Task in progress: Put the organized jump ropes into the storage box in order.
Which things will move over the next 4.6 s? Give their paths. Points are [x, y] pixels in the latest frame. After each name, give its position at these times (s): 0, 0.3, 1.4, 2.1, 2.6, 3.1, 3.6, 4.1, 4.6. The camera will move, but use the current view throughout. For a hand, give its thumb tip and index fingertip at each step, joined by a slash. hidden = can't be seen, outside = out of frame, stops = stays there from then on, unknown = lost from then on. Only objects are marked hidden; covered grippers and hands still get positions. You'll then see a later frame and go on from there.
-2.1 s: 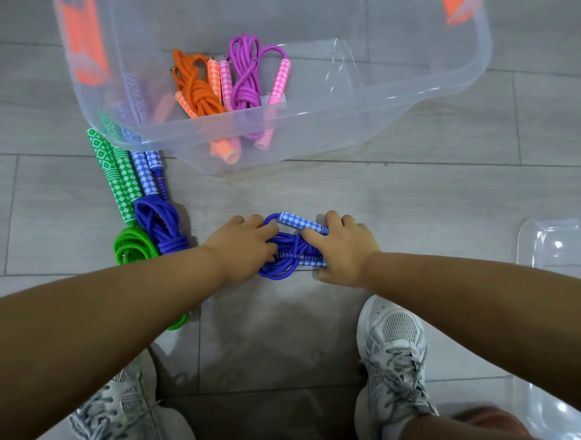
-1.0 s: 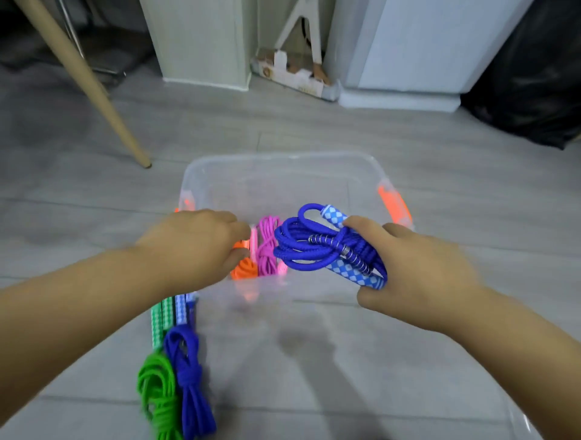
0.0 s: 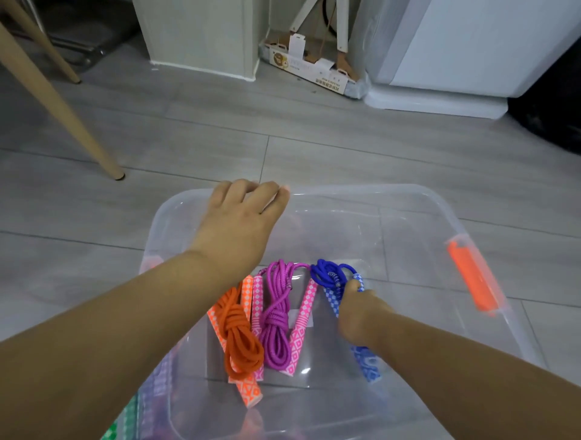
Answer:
blue jump rope: [345, 307] [317, 307] [306, 316] stops
blue jump rope: [159, 395] [159, 395] [159, 395] [176, 412] [226, 422] [262, 423] [262, 436] [275, 419] [285, 430]
left hand: [250, 225]/[274, 194] [245, 234]/[273, 192] [177, 376]/[188, 327] outside outside outside outside/[234, 439] outside outside
right hand: [352, 315]/[354, 285] [310, 323]/[323, 292] [316, 434]/[313, 368] outside outside outside outside outside outside

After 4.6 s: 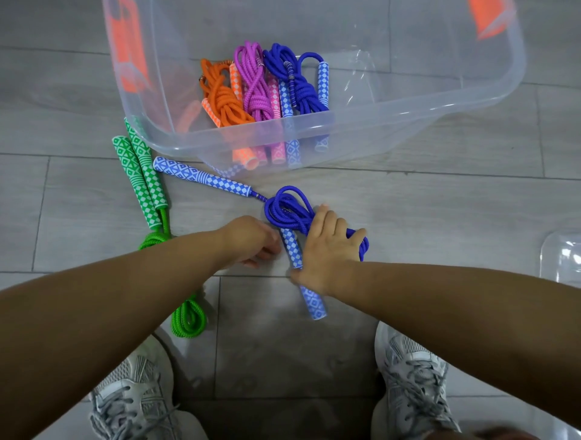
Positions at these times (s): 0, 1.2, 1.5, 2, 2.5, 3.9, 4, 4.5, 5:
blue jump rope: [292, 218] [301, 264] [301, 263] [300, 265] [314, 257] [365, 43] [359, 59] [356, 92] [356, 86]
left hand: [275, 243]/[283, 244] [274, 251]/[285, 233] [287, 255]/[294, 230] [288, 250]/[288, 232] [271, 253]/[269, 232] outside outside [247, 3]/outside outside
right hand: [286, 267]/[325, 201] [343, 281]/[322, 237] [329, 289]/[321, 233] [320, 277]/[292, 233] [349, 263]/[314, 225] [377, 70]/[386, 35] [370, 80]/[382, 45] [342, 99]/[365, 65] [349, 49]/[358, 30]

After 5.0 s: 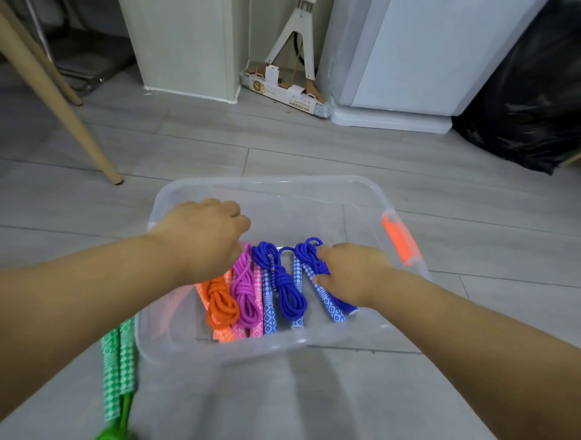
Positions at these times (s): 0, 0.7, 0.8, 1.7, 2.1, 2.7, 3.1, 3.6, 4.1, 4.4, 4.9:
green jump rope: [118, 390] [118, 390] [134, 410] [223, 430] [243, 398] [252, 407] outside outside outside outside outside
left hand: [246, 241]/[245, 223] outside outside outside/[200, 423] [188, 431]/[192, 388] outside [194, 401]/[188, 424] outside outside/[248, 433] outside/[247, 431] outside
right hand: [315, 271]/[320, 255] outside outside outside outside/[286, 436] outside/[279, 404] outside/[256, 429] outside outside outside/[248, 437] outside/[282, 429]

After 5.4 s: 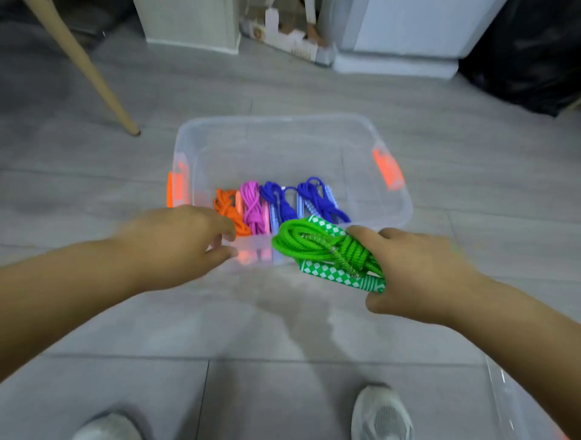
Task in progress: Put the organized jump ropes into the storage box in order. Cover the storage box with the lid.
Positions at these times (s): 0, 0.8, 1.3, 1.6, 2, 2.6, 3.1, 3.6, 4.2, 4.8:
green jump rope: [331, 252] [313, 193] [302, 207] stops
clear lid with orange handle: [522, 404] [522, 404] [522, 404] [522, 404] [522, 404] outside [548, 398] [435, 325] [442, 326] [548, 300]
left hand: [243, 246]/[243, 236] [247, 163]/[247, 117] [249, 157]/[251, 107] [251, 153]/[251, 112] [310, 186]/[310, 172] [391, 321]/[385, 307] [373, 332]/[367, 322] [355, 335]/[348, 310] [359, 318]/[353, 314] [443, 273]/[431, 256]
right hand: [360, 290]/[338, 221] [315, 205]/[323, 183] [297, 222]/[308, 190] [311, 206]/[320, 198] [384, 213]/[384, 195] [498, 406]/[514, 394] [487, 419]/[477, 369] [430, 429]/[410, 381] [496, 396]/[523, 395] outside

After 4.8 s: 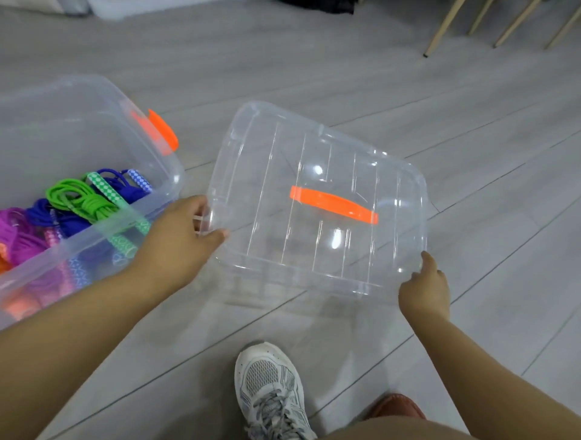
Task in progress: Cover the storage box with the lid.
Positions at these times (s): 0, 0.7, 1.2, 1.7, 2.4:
clear lid with orange handle: [329, 205] outside outside outside outside
left hand: [228, 226]/[212, 214] outside outside outside outside
right hand: [416, 285]/[425, 250] [245, 145]/[234, 107] [162, 155]/[148, 129] [149, 165]/[148, 146] [134, 155]/[168, 149]

